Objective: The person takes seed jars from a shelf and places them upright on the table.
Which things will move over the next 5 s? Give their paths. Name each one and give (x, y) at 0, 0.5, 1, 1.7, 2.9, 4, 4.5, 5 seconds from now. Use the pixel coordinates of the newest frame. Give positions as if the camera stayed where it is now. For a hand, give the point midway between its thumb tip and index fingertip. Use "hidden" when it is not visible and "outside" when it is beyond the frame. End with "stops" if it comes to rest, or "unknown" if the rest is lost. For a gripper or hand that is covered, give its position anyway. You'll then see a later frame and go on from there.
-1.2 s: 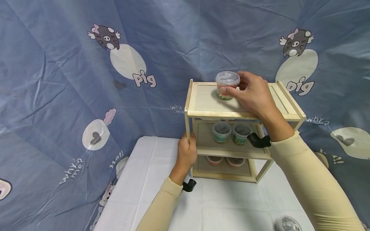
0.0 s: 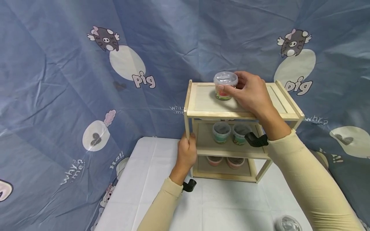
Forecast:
clear-lidded seed jar with pink and green label: (225, 85) (231, 85) (240, 86) (250, 92) (263, 136) (271, 178) (267, 194) (267, 197)
right hand: (222, 81) (227, 81) (236, 82) (246, 90) (262, 136) (270, 179) (265, 193) (265, 196)

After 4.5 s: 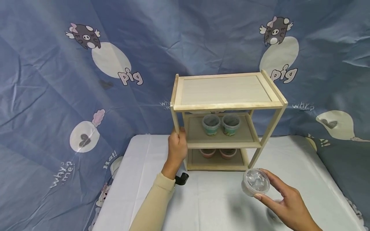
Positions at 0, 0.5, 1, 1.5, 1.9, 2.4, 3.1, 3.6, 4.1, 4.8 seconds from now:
clear-lidded seed jar with pink and green label: (256, 182) (256, 186) (254, 193) (252, 201) (253, 205) (254, 208) (256, 208) (259, 209) stops
right hand: (254, 182) (254, 185) (251, 194) (248, 200) (249, 205) (251, 208) (252, 208) (257, 210) (258, 202) (261, 189)

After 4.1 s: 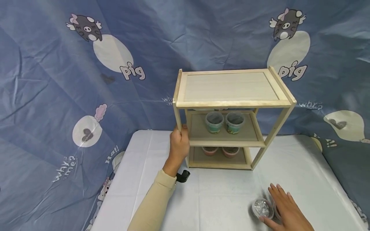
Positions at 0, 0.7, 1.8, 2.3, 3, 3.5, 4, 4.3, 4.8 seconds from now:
right hand: (260, 202) (265, 190) (259, 171) (256, 163) (254, 159) (252, 153) (249, 147) (246, 143) (241, 138)

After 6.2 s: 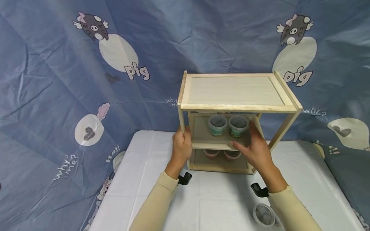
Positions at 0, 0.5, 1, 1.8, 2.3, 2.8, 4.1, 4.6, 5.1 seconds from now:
clear-lidded seed jar with teal label: (238, 126) (238, 126) (238, 126) (238, 127) (242, 127) (247, 132) (250, 151) (253, 157) (252, 165)
right hand: (237, 131) (234, 129) (234, 125) (235, 125) (238, 126) (243, 130) (247, 151) (249, 156) (248, 164)

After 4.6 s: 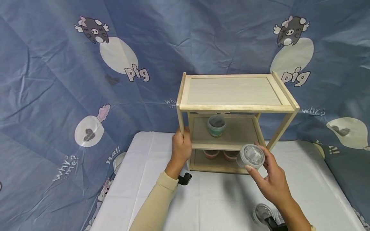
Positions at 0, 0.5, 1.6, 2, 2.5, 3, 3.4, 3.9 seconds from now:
clear-lidded seed jar with teal label: (251, 157) (250, 165) (242, 185) (242, 191) (239, 194) (239, 199) (241, 204) (241, 207)
right hand: (248, 157) (247, 164) (239, 184) (238, 190) (234, 193) (233, 197) (236, 203) (236, 206)

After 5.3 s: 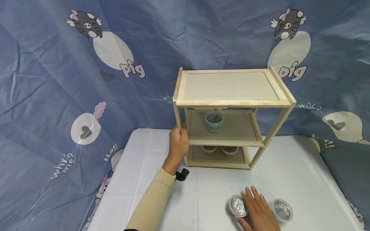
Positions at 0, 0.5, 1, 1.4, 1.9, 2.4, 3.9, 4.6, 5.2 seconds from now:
right hand: (235, 206) (237, 208) (236, 205) (236, 199) (240, 184) (241, 174) (229, 140) (216, 122) (210, 117)

